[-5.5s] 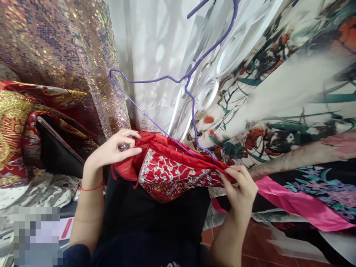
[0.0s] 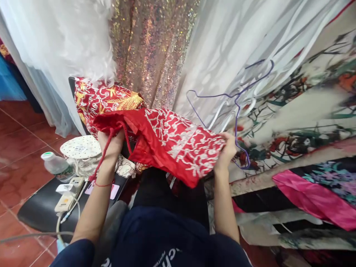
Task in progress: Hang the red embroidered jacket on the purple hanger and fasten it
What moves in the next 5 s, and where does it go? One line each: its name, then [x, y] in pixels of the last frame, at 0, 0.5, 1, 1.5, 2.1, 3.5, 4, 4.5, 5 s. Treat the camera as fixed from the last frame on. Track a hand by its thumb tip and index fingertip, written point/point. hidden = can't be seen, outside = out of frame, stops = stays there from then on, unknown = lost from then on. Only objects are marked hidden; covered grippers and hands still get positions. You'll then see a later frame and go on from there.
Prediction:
red embroidered garment with satin band and ties: [164, 142] [174, 154] [186, 150] [186, 149] [195, 151] [201, 167] [201, 168] [203, 161] [202, 157]
left hand: [127, 126]/[123, 132] [165, 119]/[159, 125] [182, 106]/[171, 115] [170, 102]/[165, 109] [177, 113]/[182, 99] [201, 131]/[192, 128] [201, 132]/[192, 128] [206, 135]/[199, 132] [183, 129]/[187, 118]
right hand: [217, 141]/[215, 134] [194, 183]/[191, 162] [181, 204]/[186, 189] [225, 185]/[225, 184] [244, 166]/[238, 163] [278, 166]/[266, 166] [277, 169]/[267, 168] [258, 134]/[252, 138] [248, 136]/[246, 142]

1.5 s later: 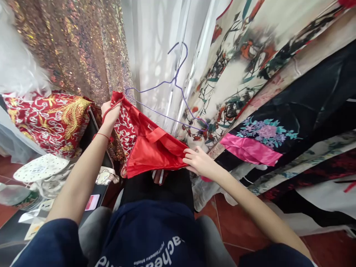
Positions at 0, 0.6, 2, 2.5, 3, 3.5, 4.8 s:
red embroidered garment with satin band and ties: [146, 142] [157, 142] [164, 155] [164, 155] [163, 149] [162, 145] [156, 138]
left hand: [121, 102]/[117, 110] [133, 111]/[133, 97] [159, 123]/[153, 121] [159, 123]/[152, 122] [163, 125]/[159, 124] [140, 125]/[142, 114] [125, 97]/[121, 103]
right hand: [185, 164]/[185, 163] [200, 144]/[196, 142] [214, 135]/[208, 137] [216, 138]/[210, 140] [195, 113]/[193, 118] [191, 117]/[192, 122] [188, 121]/[194, 124]

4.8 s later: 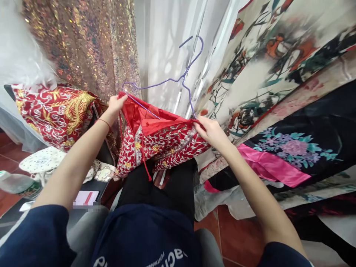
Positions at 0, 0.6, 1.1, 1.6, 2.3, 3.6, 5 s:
red embroidered garment with satin band and ties: [159, 139] [158, 133] [167, 136] [167, 132] [165, 129] [160, 128] [165, 130]
left hand: [131, 93]/[126, 99] [140, 86]/[134, 91] [146, 91]/[142, 96] [146, 90]/[144, 101] [149, 99]/[153, 97] [150, 99]/[151, 102] [159, 108]/[150, 103]
right hand: [195, 124]/[202, 128] [202, 122]/[202, 124] [199, 124]/[211, 123] [188, 124]/[182, 117] [158, 100]/[155, 103] [144, 67]/[147, 73] [168, 99]/[168, 101]

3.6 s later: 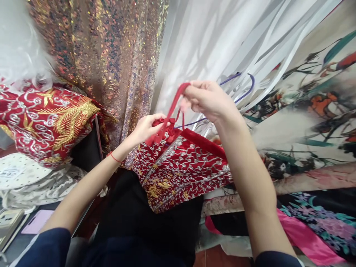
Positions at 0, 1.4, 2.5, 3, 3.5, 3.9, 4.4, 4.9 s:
red embroidered garment with satin band and ties: [178, 165] [182, 165] [184, 162] [191, 157] [193, 158] stops
left hand: [169, 125]/[168, 125] [181, 140]/[169, 130] [189, 125]/[174, 125] [189, 125]/[176, 125] [191, 129]/[175, 128] [190, 131]/[179, 128] [191, 133]/[183, 130] [193, 133]/[184, 132]
right hand: [177, 92]/[176, 98] [190, 129]/[187, 127] [187, 127]/[184, 127] [167, 166]/[164, 163] [152, 155]/[151, 157] [157, 155]/[156, 158] [159, 156]/[158, 159] [161, 156]/[159, 159]

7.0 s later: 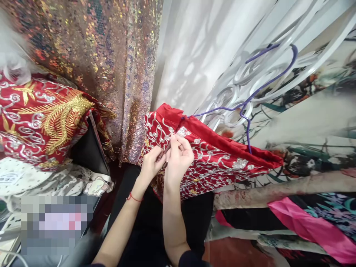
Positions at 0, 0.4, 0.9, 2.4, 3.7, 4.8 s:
red embroidered garment with satin band and ties: [200, 157] [208, 162] [208, 159] [196, 150] [198, 150] [204, 152]
left hand: [165, 155]/[161, 160] [164, 155]/[159, 162] [163, 152]/[157, 157] [155, 84]/[151, 88] [146, 158]/[140, 151] [159, 165]/[163, 165]
right hand: [173, 136]/[171, 136] [182, 117]/[177, 123] [176, 106]/[171, 90] [276, 148]/[269, 147] [163, 159]/[160, 162] [158, 174]/[155, 173]

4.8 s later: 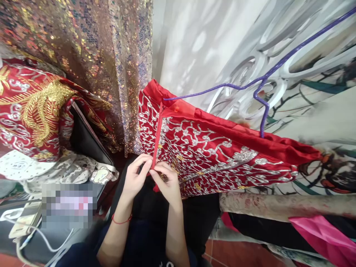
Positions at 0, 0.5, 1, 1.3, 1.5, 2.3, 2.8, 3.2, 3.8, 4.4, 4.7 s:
red embroidered garment with satin band and ties: [206, 148] [206, 149] [205, 149] [205, 149] [206, 151] [205, 154] [204, 152] [205, 152] [200, 150] [197, 151] [202, 156]
left hand: [152, 162]/[157, 161] [139, 152]/[146, 155] [156, 159]/[152, 150] [151, 157]/[148, 155] [144, 156]/[142, 155] [144, 164]/[145, 163] [140, 164]/[142, 168] [144, 167]/[140, 160] [140, 142]/[138, 141] [145, 119]/[146, 112] [158, 121]/[161, 118]
right hand: [151, 171]/[147, 170] [165, 164]/[165, 157] [161, 162]/[157, 160] [153, 169]/[147, 166] [152, 182]/[144, 183] [147, 161]/[143, 154] [152, 160]/[142, 159] [157, 159]/[147, 157] [204, 166]/[217, 160] [211, 158]/[207, 155] [161, 128]/[161, 119]

